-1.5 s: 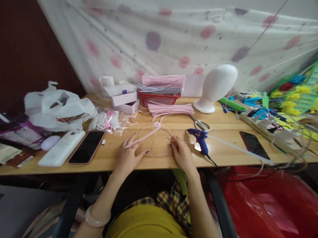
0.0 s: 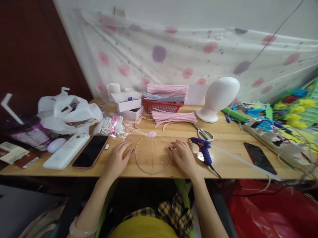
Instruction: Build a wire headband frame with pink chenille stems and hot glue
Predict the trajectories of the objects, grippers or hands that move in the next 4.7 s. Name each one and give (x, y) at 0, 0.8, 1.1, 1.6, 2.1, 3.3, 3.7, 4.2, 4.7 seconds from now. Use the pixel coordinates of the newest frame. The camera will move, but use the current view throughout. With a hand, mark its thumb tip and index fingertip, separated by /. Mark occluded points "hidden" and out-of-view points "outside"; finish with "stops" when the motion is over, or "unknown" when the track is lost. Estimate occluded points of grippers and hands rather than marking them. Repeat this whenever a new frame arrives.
left hand: (132, 150)/(134, 142) (143, 161)/(144, 140) (143, 161)/(142, 139) (140, 149)/(140, 142) (139, 155)/(143, 139) (140, 155)/(142, 138) (139, 152)/(141, 139) (125, 143)/(128, 137) (131, 144)/(133, 141)
right hand: (171, 148)/(168, 149) (161, 161)/(166, 145) (162, 160)/(166, 145) (162, 159)/(166, 145) (165, 158)/(166, 145) (164, 163)/(163, 147) (167, 160)/(165, 147) (177, 153)/(176, 153) (184, 162)/(180, 154)

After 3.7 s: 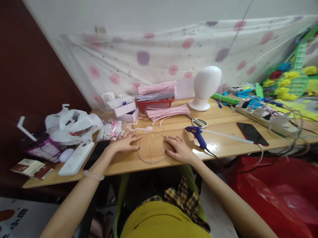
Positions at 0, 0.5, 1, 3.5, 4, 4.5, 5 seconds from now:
left hand: (140, 149)/(141, 137) (125, 142)/(127, 137) (131, 142)/(133, 140) (132, 155)/(131, 160) (131, 152)/(133, 149) (138, 153)/(139, 154) (135, 157)/(135, 156)
right hand: (166, 151)/(162, 140) (173, 142)/(173, 144) (180, 148)/(175, 143) unknown

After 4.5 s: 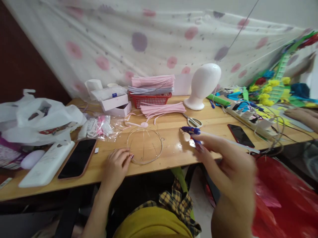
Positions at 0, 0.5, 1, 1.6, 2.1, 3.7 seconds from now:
wire dome frame with pink chenille stem: (145, 144) (141, 150) (146, 150) stops
left hand: (130, 156)/(131, 157) (128, 161)/(127, 160) (128, 149)/(128, 150) stops
right hand: (195, 151)/(189, 143) (165, 144)/(163, 139) (164, 145)/(160, 145) (164, 144)/(161, 141) (152, 156)/(152, 154) (203, 168)/(198, 166)

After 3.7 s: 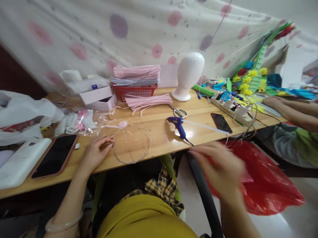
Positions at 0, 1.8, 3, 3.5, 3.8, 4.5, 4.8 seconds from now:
wire dome frame with pink chenille stem: (131, 142) (131, 142) (137, 137) (138, 132) (125, 131) (139, 135) (139, 137)
left hand: (112, 144)/(113, 144) (113, 143)/(114, 143) (114, 143)/(118, 134) (113, 138)/(113, 136) (101, 119)/(103, 114) (113, 125)/(119, 123) (109, 129)/(116, 125)
right hand: (182, 153)/(177, 151) (165, 133)/(165, 128) (153, 130)/(150, 131) (154, 124)/(152, 129) (153, 121)/(150, 119) (167, 117)/(160, 128) (165, 118)/(158, 129)

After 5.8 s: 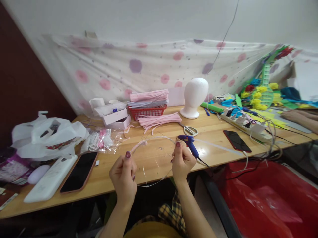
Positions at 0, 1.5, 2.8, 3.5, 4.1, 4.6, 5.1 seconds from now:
wire dome frame with pink chenille stem: (152, 161) (147, 155) (151, 140) (155, 145) (159, 150) (159, 158) (159, 154)
left hand: (128, 152)/(128, 174) (121, 162)/(122, 162) (150, 147)/(148, 150) (149, 155)/(146, 152) (154, 161)/(161, 164) (161, 177)/(167, 179) (160, 172)/(157, 161)
right hand: (178, 143)/(174, 158) (182, 148)/(181, 164) (157, 146)/(153, 149) (164, 132)/(159, 128) (152, 134)/(153, 136) (157, 134)/(157, 138) (158, 133)/(160, 138)

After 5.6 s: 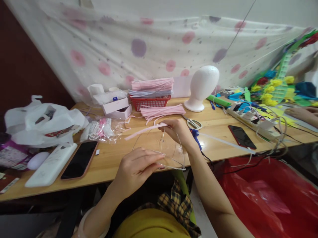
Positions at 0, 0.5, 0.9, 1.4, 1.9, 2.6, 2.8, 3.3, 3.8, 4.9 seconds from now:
wire dome frame with pink chenille stem: (161, 148) (160, 146) (161, 147) (157, 146) (157, 147) (156, 143) (157, 144) stops
left hand: (160, 162)/(166, 158) (158, 161)/(161, 160) (159, 169)/(157, 167) (155, 166)/(149, 157) (156, 169)/(159, 167) (140, 152)/(143, 151) (135, 151)/(137, 149) (146, 153)/(142, 138) (148, 146)/(149, 147) (149, 150)/(149, 152)
right hand: (160, 126)/(163, 132) (160, 126)/(156, 126) (161, 123)/(156, 123) (159, 125)/(155, 119) (159, 123)/(154, 118) (162, 131)/(158, 118) (175, 142)/(174, 131) (166, 154)/(170, 137) stops

